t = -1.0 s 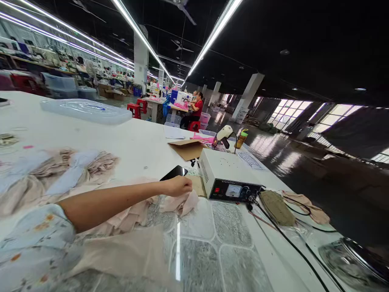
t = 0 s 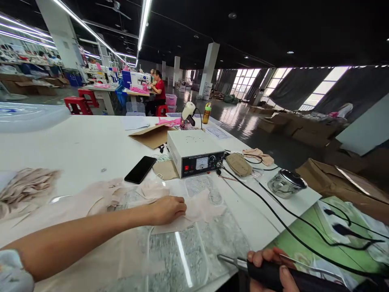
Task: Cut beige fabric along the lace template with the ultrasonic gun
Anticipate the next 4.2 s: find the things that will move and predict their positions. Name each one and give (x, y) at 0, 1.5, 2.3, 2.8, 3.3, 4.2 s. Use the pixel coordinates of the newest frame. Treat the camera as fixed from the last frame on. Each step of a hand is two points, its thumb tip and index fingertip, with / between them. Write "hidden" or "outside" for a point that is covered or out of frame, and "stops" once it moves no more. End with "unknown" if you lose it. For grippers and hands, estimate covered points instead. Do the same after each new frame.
black ultrasonic cutting gun: (286, 278) (244, 205) (266, 255) (269, 265) (256, 263) (272, 242)
beige fabric piece: (137, 235) (127, 268) (145, 243) (140, 260) (147, 252) (153, 233)
left hand: (183, 211)/(178, 218) (179, 254)/(190, 249) (174, 254)/(178, 259) (182, 242)/(188, 240) (189, 246)/(191, 239) (189, 247)/(197, 236)
right hand: (283, 265)/(276, 253) (227, 197)/(231, 194) (239, 240)/(236, 232) (244, 248)/(238, 240) (243, 256)/(238, 244) (260, 230)/(257, 223)

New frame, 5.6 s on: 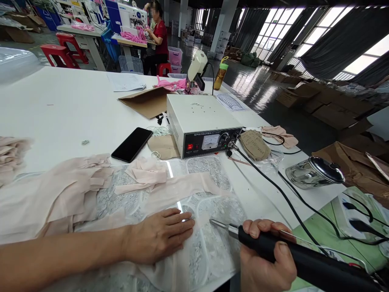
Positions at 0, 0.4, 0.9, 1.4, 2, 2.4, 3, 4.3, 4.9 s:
black ultrasonic cutting gun: (301, 260) (300, 259) (298, 255) (295, 253) (280, 249) (284, 255) (282, 258) (303, 269) (323, 288)
beige fabric piece: (143, 227) (143, 227) (142, 226) (141, 226) (138, 230) (136, 230) (135, 230) (108, 239) (123, 232)
left hand: (184, 245)/(195, 235) (184, 246)/(195, 235) (183, 246)/(194, 236) (183, 246)/(194, 238) (184, 247)/(192, 238) (184, 248)/(192, 238) (184, 247)/(192, 238) (175, 263)/(181, 249) (183, 260)/(193, 246)
right hand: (279, 242)/(274, 229) (273, 238)/(272, 236) (270, 234)/(270, 231) (266, 231)/(267, 230) (256, 232)/(256, 229) (262, 238)/(259, 234) (257, 242)/(256, 240) (282, 253)/(271, 232) (296, 270)/(279, 244)

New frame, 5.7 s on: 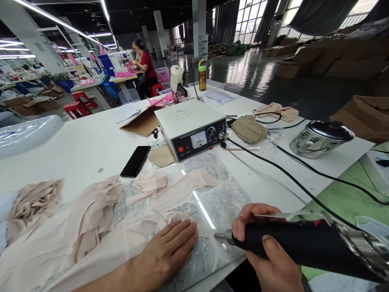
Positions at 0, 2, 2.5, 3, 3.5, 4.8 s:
black ultrasonic cutting gun: (298, 245) hidden hidden (255, 241) (250, 232) (242, 225)
beige fabric piece: (134, 231) (129, 235) (123, 248) (125, 248) (124, 247) (125, 244)
left hand: (188, 250)/(199, 236) (201, 257)/(204, 235) (202, 263)/(205, 237) stops

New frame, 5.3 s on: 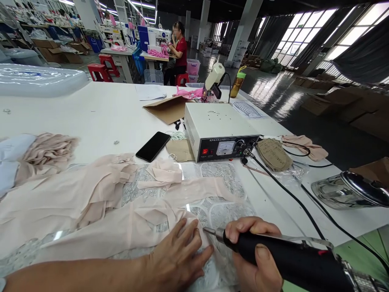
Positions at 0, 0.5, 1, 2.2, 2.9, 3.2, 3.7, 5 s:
black ultrasonic cutting gun: (289, 260) (279, 249) (280, 247) outside outside outside outside outside
beige fabric piece: (129, 225) (129, 227) (129, 227) (147, 224) (175, 211) (174, 212) (175, 209) (173, 208)
left hand: (206, 273)/(213, 248) (206, 275)/(213, 248) (207, 274)/(213, 247) (196, 240)/(198, 239) (224, 232)/(225, 237) (223, 231)/(222, 236) (225, 248)/(230, 253) (224, 249)/(229, 250)
right hand: (260, 243)/(253, 238) (254, 235)/(248, 228) (252, 232)/(247, 225) outside outside outside outside outside

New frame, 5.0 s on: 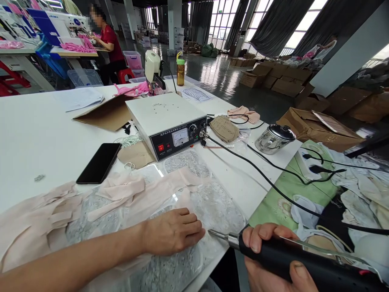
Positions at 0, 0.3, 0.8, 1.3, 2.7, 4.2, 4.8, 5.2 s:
black ultrasonic cutting gun: (301, 264) (299, 262) (299, 263) (302, 265) (295, 254) (302, 265) (300, 261) (299, 258)
left hand: (198, 236)/(204, 234) (199, 236)/(205, 234) (199, 236)/(204, 235) (198, 236)/(206, 233) (190, 231)/(199, 227) stops
right hand: (300, 260)/(278, 236) (295, 255)/(273, 235) (294, 257)/(274, 239) (290, 256)/(271, 239) (271, 241)/(257, 226) (283, 251)/(265, 237) (279, 246)/(262, 236) (278, 248)/(261, 233)

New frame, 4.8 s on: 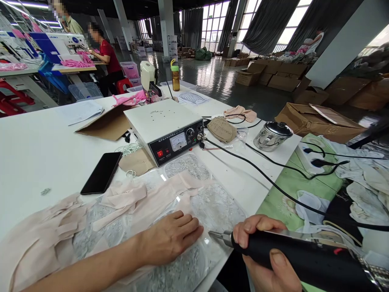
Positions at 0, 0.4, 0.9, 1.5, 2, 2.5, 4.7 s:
black ultrasonic cutting gun: (298, 258) (296, 255) (287, 251) (307, 266) (306, 272) (302, 275) hidden
beige fabric piece: (135, 234) (134, 235) (133, 235) (125, 248) (124, 243) (134, 234) (116, 254)
left hand: (194, 235)/(203, 230) (194, 236)/(203, 231) (193, 236)/(203, 230) (191, 255)/(202, 246) (189, 251)/(200, 239) (188, 243)/(199, 234) (186, 251)/(196, 237)
right hand: (277, 244)/(261, 235) (276, 246)/(260, 232) (262, 238)/(253, 232) (285, 257)/(266, 239) (279, 262)/(263, 242) (281, 264)/(263, 242) unknown

